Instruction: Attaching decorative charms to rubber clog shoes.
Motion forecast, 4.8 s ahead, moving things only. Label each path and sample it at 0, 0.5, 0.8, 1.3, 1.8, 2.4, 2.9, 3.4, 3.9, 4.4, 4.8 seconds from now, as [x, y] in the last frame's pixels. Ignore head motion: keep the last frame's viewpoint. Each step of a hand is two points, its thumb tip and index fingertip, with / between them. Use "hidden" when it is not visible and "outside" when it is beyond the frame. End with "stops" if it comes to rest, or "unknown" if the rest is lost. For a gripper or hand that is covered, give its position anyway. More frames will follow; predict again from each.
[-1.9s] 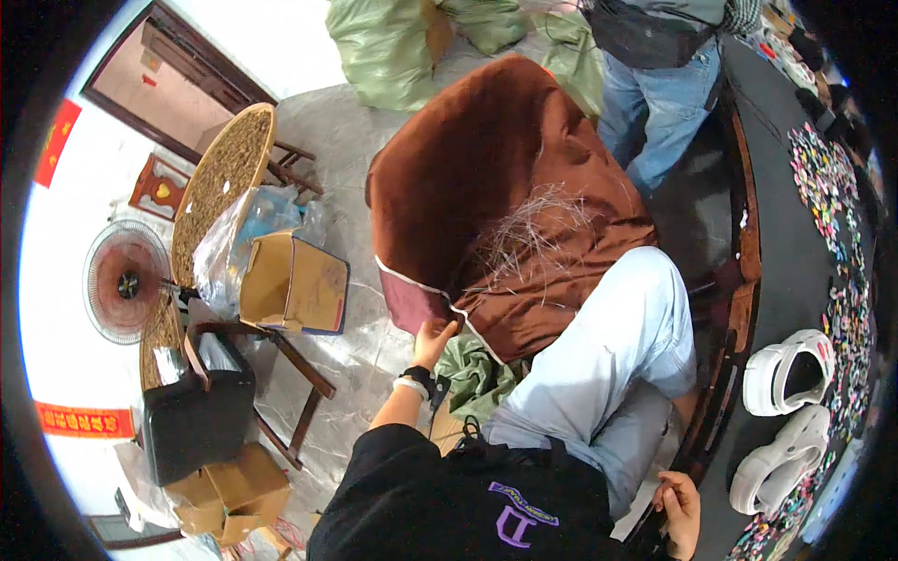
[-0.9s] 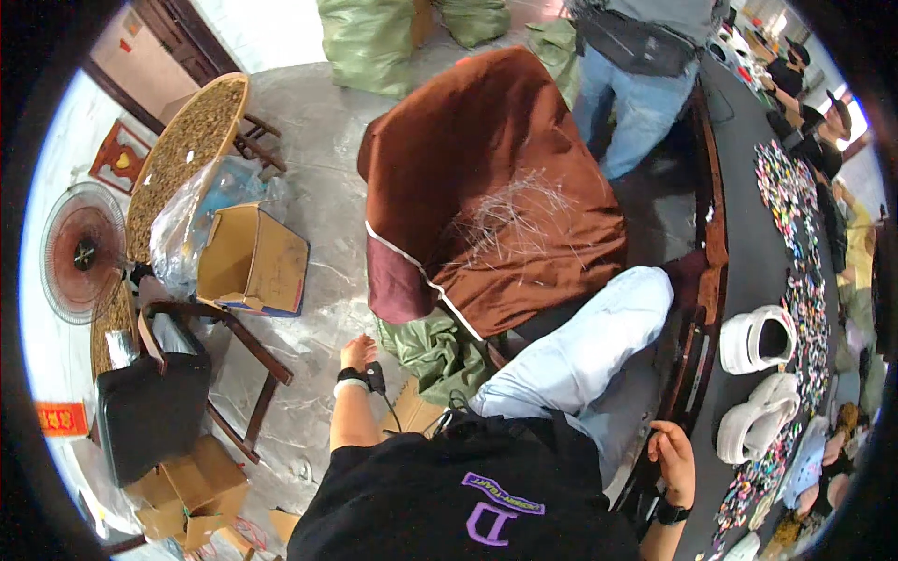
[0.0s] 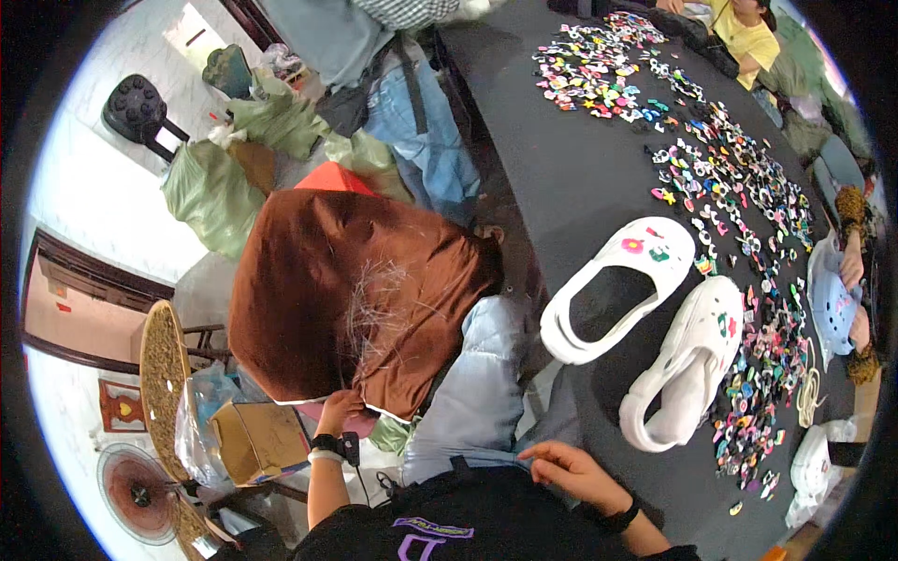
open cardboard box: [260, 440] [260, 440] [260, 440] [260, 440] [260, 440] [263, 443] [276, 441] [293, 451] [336, 500] [392, 520] [388, 511]
left hand: [350, 395]/[354, 393] [390, 391]/[394, 390] [341, 462]/[345, 459] [307, 484]/[300, 486] [283, 474]/[274, 477] [282, 468]/[273, 464] [277, 468]/[275, 464] [328, 485]/[327, 485] [381, 534]/[380, 533] [426, 522]/[426, 516] [416, 510]/[414, 506]
right hand: [535, 466]/[519, 458] [539, 470]/[529, 459] [551, 456]/[542, 447] [570, 426]/[563, 417] [594, 462]/[601, 438] [671, 483]/[656, 461] [647, 493]/[632, 476] [612, 482]/[592, 467] [566, 432]/[544, 425] [562, 426]/[546, 419] [561, 432]/[548, 427]

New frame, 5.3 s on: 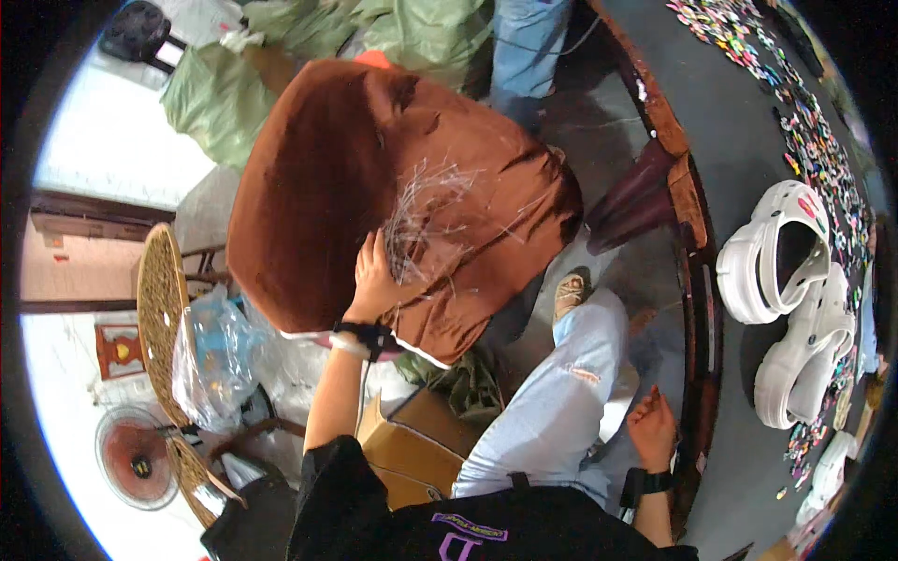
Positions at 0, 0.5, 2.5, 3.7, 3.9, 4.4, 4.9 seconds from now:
bunch of thin plastic tag ties: [421, 222] [453, 209] hidden hidden hidden hidden hidden
left hand: [417, 287]/[379, 233] [440, 244]/[416, 224] [358, 471]/[355, 466] [478, 352]/[476, 338] [475, 354]/[474, 343] [354, 423]/[358, 420] [390, 499]/[393, 490]
right hand: [664, 398]/[656, 389] [657, 406]/[652, 397] [637, 383]/[627, 379] [667, 428]/[661, 420] [658, 430]/[653, 423] [644, 405]/[637, 401] [634, 392]/[625, 387]

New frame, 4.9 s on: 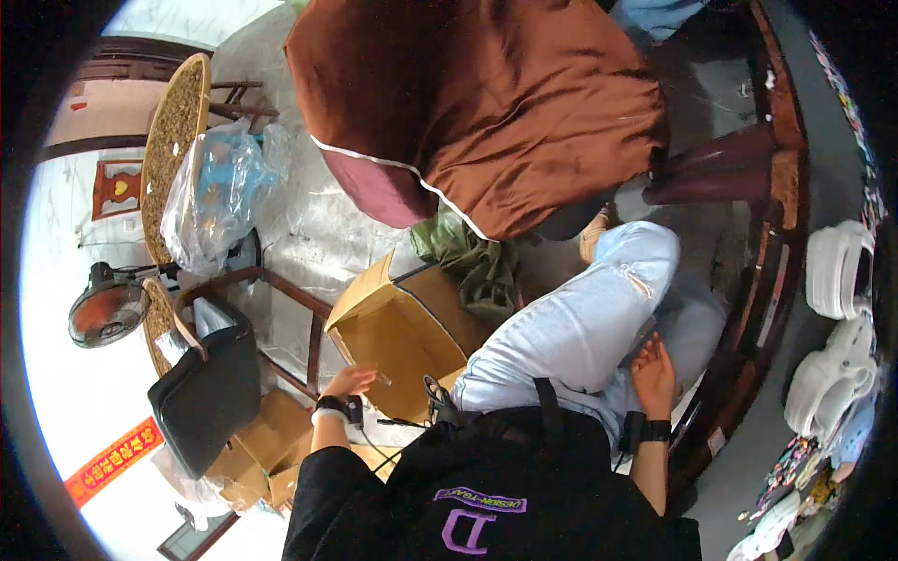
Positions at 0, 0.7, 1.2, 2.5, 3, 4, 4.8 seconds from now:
open cardboard box: [400, 337] [400, 337] [400, 337] [435, 301] [419, 270] [419, 280] [430, 265]
left hand: [370, 377]/[374, 368] [629, 157]/[649, 142] [458, 216]/[457, 210] [475, 259]/[477, 248] [441, 250]/[439, 241] [466, 256]/[472, 242] [503, 247]/[493, 227]
right hand: [664, 346]/[657, 337] [661, 378]/[657, 368] [663, 363]/[659, 353] [678, 381]/[673, 372] [668, 369]/[665, 358] [664, 366]/[660, 355] [674, 370]/[669, 359]

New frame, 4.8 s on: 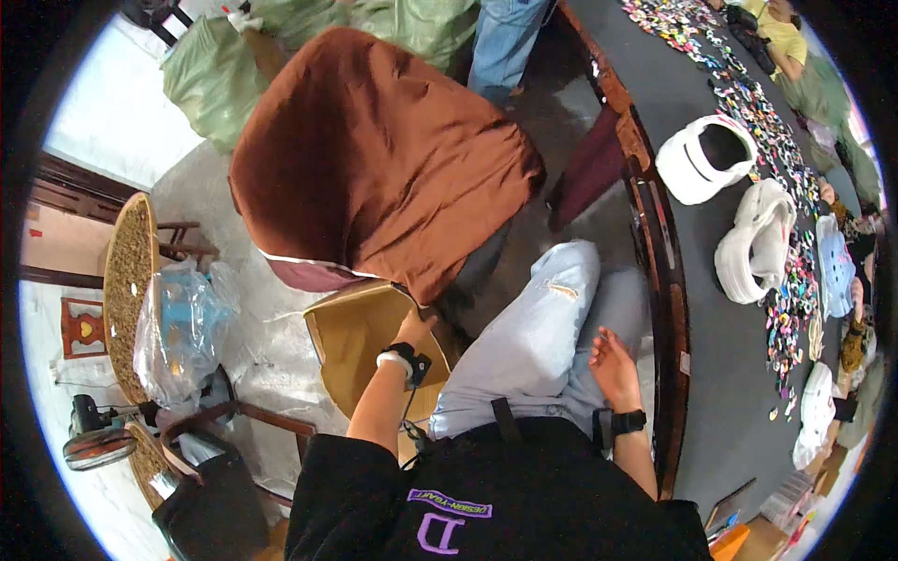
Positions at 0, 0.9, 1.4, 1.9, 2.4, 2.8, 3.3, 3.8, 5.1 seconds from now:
open cardboard box: [372, 351] [403, 325] stops
white clog with pink flower charm: [706, 158] [706, 158] [706, 158] [706, 158] [706, 158] [706, 158] [706, 158] [715, 155] [743, 212]
white clog with pink star charm: [755, 241] [755, 241] [755, 241] [755, 241] [755, 241] [755, 241] [755, 241] [744, 227] [703, 184]
left hand: [430, 317]/[416, 304] [380, 369]/[386, 366] [443, 284]/[450, 278] [492, 250]/[495, 250] [516, 225]/[517, 224] [497, 254]/[499, 247] [639, 135]/[643, 114] [727, 201]/[713, 172] [723, 157]/[742, 164]
right hand: [613, 337]/[603, 331] [704, 443]/[713, 417] [703, 427]/[715, 407] [679, 455]/[693, 445] [677, 456]/[689, 450] [674, 452]/[688, 442] [722, 418]/[737, 368] [740, 270]/[739, 260] [739, 286]/[728, 279]

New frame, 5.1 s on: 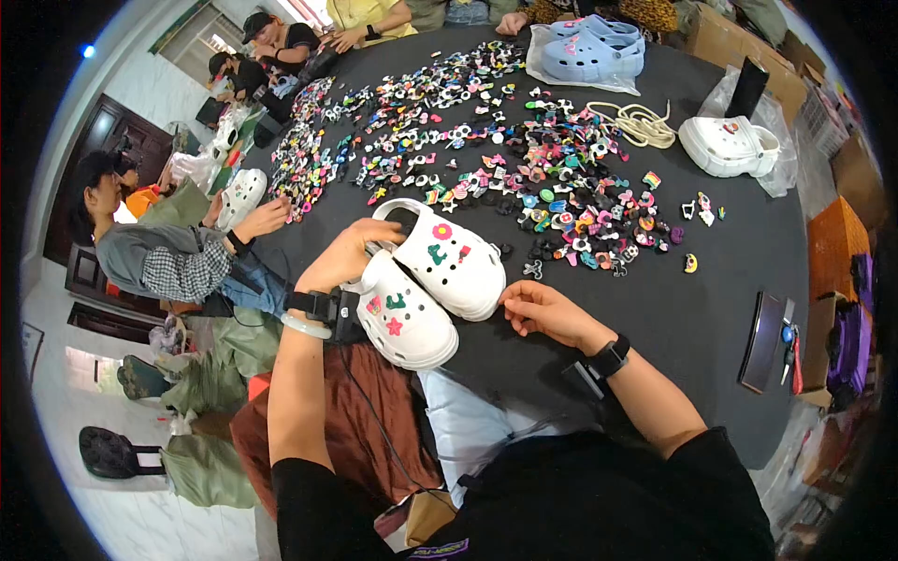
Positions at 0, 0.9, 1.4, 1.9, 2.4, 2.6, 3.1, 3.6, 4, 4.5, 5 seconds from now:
white clog with pink star charm: [401, 311] [397, 308] [394, 306] [393, 307] [394, 308] [395, 302] [387, 301] stops
left hand: [391, 266]/[404, 239] [390, 340]/[363, 324] [407, 319]/[383, 313] [409, 321]/[390, 305] [431, 355]/[374, 331] [432, 350]/[370, 327] [407, 357]/[362, 334] [279, 437]/[261, 418] [373, 422]/[357, 407] [290, 386]/[274, 374] [279, 407]/[267, 394]
right hand: [511, 300]/[505, 302] [513, 283]/[513, 264] [466, 307]/[481, 230] [469, 316]/[481, 241] [479, 326]/[496, 240] [475, 324]/[495, 240] [482, 306]/[488, 250] [580, 208]/[576, 203] [575, 202]/[571, 197] [551, 229]/[548, 219] [515, 250]/[515, 238]

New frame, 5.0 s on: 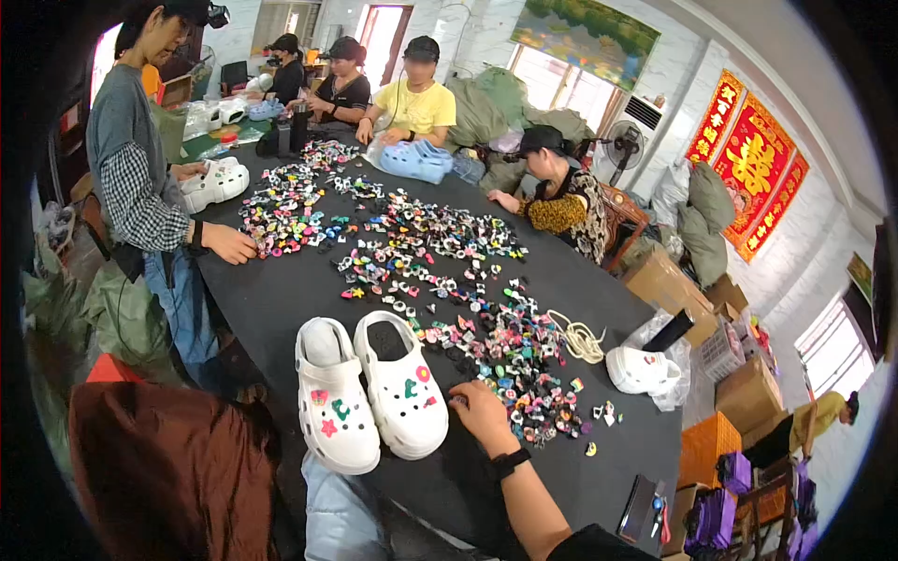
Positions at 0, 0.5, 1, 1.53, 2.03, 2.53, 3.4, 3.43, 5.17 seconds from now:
white clog with pink star charm: [335, 396] [335, 396] [338, 393] [336, 394] [335, 390] [318, 391] [321, 395] [331, 396] [330, 391]
small grey and white charm: [457, 400] [432, 412] [367, 429] [357, 429] [359, 417] [338, 420] [334, 437] [343, 434] [339, 423]
left hand: [207, 455]/[187, 427] [186, 482]/[166, 442] [347, 440]/[337, 399] [335, 395]/[328, 365] [330, 397]/[326, 376] [295, 416]/[293, 398] [312, 393]/[312, 372] [316, 389]/[315, 367] [346, 431]/[317, 399]
right hand: [456, 402]/[459, 393] [429, 419]/[430, 405] [361, 437]/[371, 426] [367, 431]/[367, 427] [366, 435]/[368, 389] [340, 447]/[347, 396] [377, 499]/[373, 462] [393, 516]/[380, 480] [485, 440]/[487, 423]

